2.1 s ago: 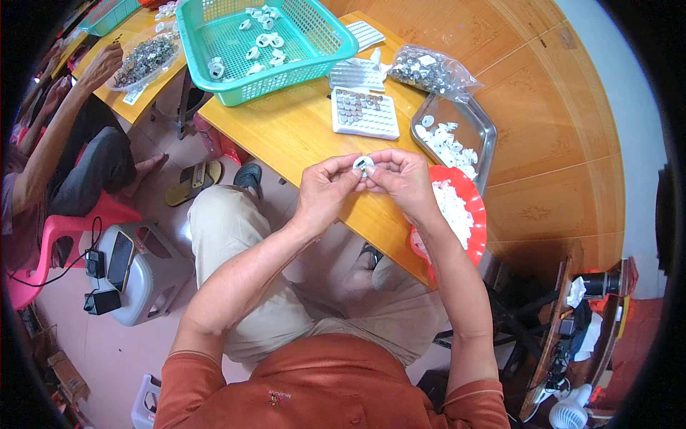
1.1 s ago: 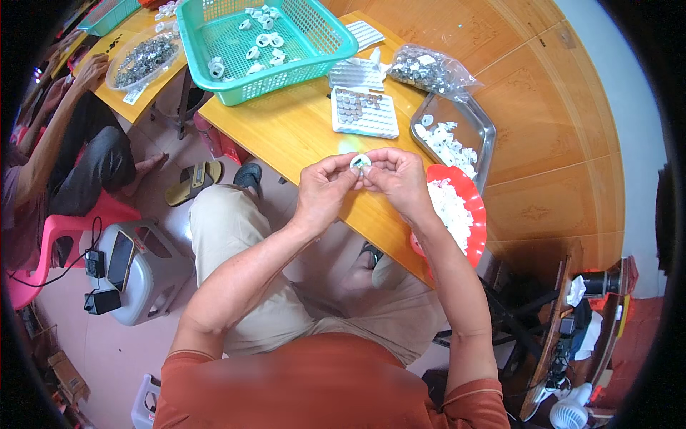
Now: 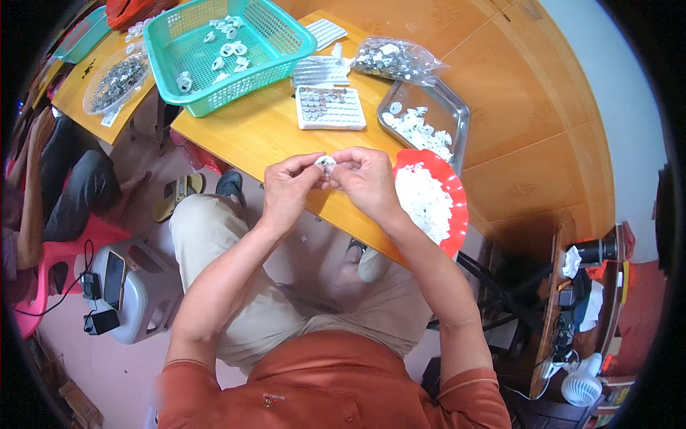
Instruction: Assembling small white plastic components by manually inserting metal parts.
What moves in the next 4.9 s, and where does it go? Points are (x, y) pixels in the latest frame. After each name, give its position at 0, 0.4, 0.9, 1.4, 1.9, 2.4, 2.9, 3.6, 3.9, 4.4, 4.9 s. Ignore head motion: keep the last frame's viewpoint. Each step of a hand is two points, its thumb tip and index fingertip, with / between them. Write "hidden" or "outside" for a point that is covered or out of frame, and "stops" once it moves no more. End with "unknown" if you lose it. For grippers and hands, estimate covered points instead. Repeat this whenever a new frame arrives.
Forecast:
round white plastic housing: (325, 165) (322, 162) (332, 177) (335, 184) (341, 189) (344, 190) (348, 193) (384, 206) (395, 214) (399, 221) (403, 220)
small white plastic cover: hidden hidden hidden hidden hidden (426, 201) (426, 204) (425, 210) (408, 212) (404, 218) (405, 223)
left hand: (319, 166)/(325, 156) (317, 162)/(320, 150) (327, 177)/(331, 166) (330, 183)/(333, 174) (336, 187)/(340, 179) (340, 190)/(343, 181) (344, 191)/(347, 182) (381, 207)/(383, 195) (392, 215)/(394, 203) (394, 228)/(396, 211) (396, 226)/(398, 209)
right hand: (332, 167)/(327, 162) (396, 161)/(396, 153) (413, 191)/(413, 183) (423, 196)/(424, 190) (421, 199)/(423, 196) (427, 201)/(427, 198) (427, 201)/(425, 191) (425, 208)/(419, 199) (417, 214)/(413, 205) (412, 222)/(410, 216) (412, 225)/(414, 219)

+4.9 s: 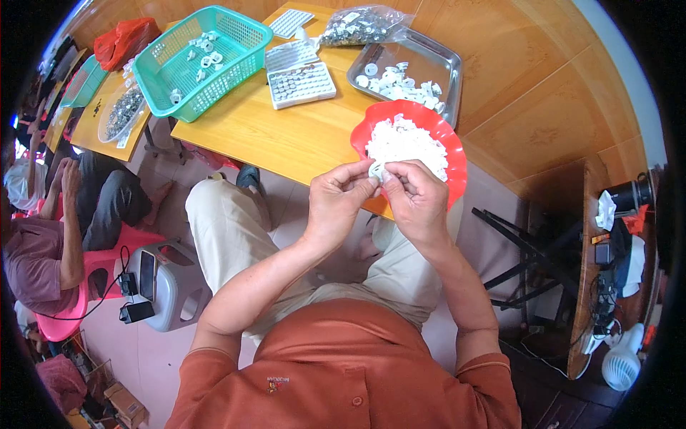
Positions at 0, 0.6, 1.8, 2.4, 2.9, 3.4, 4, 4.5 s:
round white plastic housing: (378, 173) (378, 181) (369, 180) (363, 178) (358, 177) (362, 183) (362, 180) (437, 93)
small white plastic cover: (382, 176) (381, 183) (372, 180) (366, 181) (361, 182) (365, 185) (366, 182) hidden
left hand: (373, 179)/(374, 163) (371, 189)/(374, 173) (364, 188)/(367, 175) (362, 188)/(359, 171) (355, 185)/(356, 169) (361, 191)/(362, 176) (359, 187)/(358, 169) (339, 175)/(337, 158)
right hand: (389, 176)/(389, 169) (389, 185)/(389, 179) (374, 181)/(375, 176) (374, 183)/(375, 176) (370, 183)/(368, 177) (368, 183)/(366, 179) (374, 178)/(367, 172) (437, 89)/(438, 87)

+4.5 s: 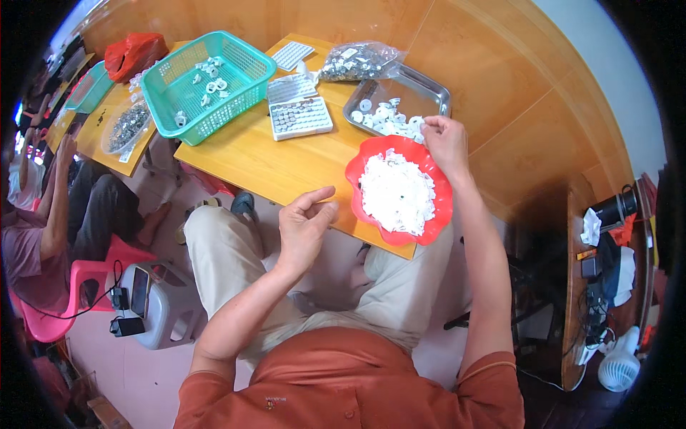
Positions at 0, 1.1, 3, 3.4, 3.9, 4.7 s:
left hand: (333, 205)/(331, 190) (277, 147)/(277, 143) (258, 136)/(265, 130) (264, 137)/(269, 133) (268, 139)/(272, 135) (270, 140)/(272, 135)
right hand: (424, 125)/(425, 123) (326, 103)/(327, 100) (291, 115)/(287, 108) (316, 106)/(312, 99) (325, 104)/(323, 105) (322, 103)/(323, 101)

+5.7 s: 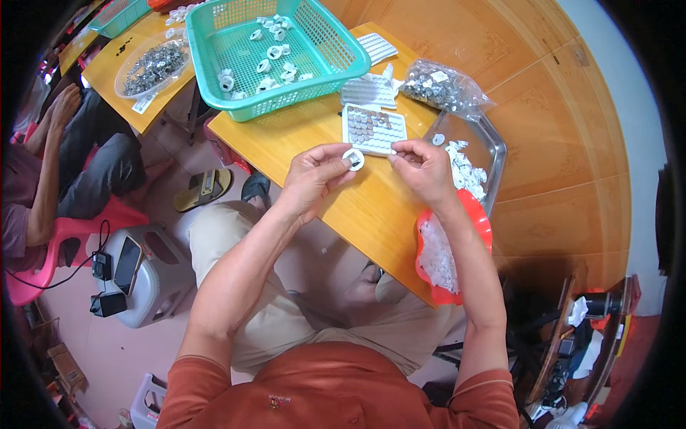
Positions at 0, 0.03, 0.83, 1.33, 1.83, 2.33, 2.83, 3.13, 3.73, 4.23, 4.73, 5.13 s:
round white plastic housing: (354, 160) (354, 160) (362, 169) (362, 176) (368, 180) (369, 180) (369, 174) (364, 175) (364, 176) (365, 181) stops
silver button cell: (393, 153) (391, 155) (381, 172) (380, 174) (380, 179) (376, 181) (372, 178) (366, 181) (366, 180) (367, 184) stops
left hand: (347, 160)/(350, 147) (347, 160)/(350, 148) (353, 172)/(357, 159) (356, 176)/(361, 165) (363, 180)/(367, 166) (366, 181)/(370, 170) (363, 178)/(367, 165) (360, 177)/(363, 163) (362, 181)/(363, 167) (364, 182)/(365, 171) (365, 184)/(366, 177) (366, 186)/(365, 177)
right hand: (394, 158)/(394, 149) (393, 159)/(393, 150) (382, 175)/(379, 168) (381, 176)/(379, 169) (382, 182)/(380, 175) (382, 184)/(381, 177) (381, 177)/(378, 175) (375, 181)/(370, 178) (375, 184)/(376, 178) (375, 187)/(375, 179) (375, 189)/(375, 183) (374, 188)/(375, 188)

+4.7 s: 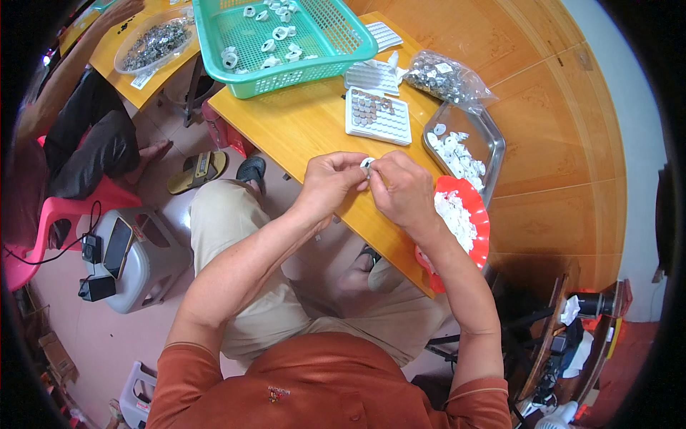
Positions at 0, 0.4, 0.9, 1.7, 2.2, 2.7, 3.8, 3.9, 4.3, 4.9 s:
silver button cell: hidden hidden hidden hidden hidden hidden (388, 140) (385, 145) (367, 160) (363, 160)
left hand: (367, 167)/(367, 160) (367, 169)/(366, 161) (369, 165)/(370, 157) (370, 166)/(370, 154) (366, 168)/(366, 155) stops
right hand: (377, 172)/(377, 166) (375, 172)/(376, 172) (376, 165)/(381, 161) (380, 165)/(380, 161) (375, 167)/(375, 162) (394, 129)/(394, 130) (391, 141)/(386, 134) (387, 147)/(383, 138) (373, 161)/(372, 155) (370, 162)/(369, 156)

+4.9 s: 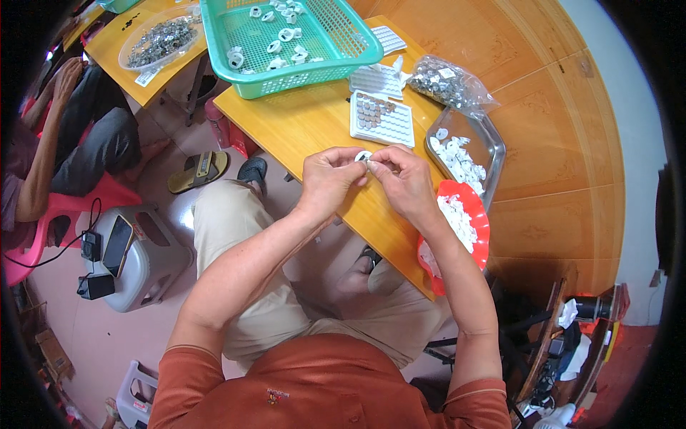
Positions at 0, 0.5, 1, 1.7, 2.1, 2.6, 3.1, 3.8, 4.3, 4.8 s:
right hand: (374, 166)/(374, 159) (374, 168)/(374, 167) (374, 170)/(378, 163) (372, 168)/(370, 166) (377, 166)/(374, 164) (373, 165)/(370, 163) (375, 164)/(370, 161) (379, 165)/(370, 159) (403, 146)/(400, 141) (412, 130)/(412, 125)

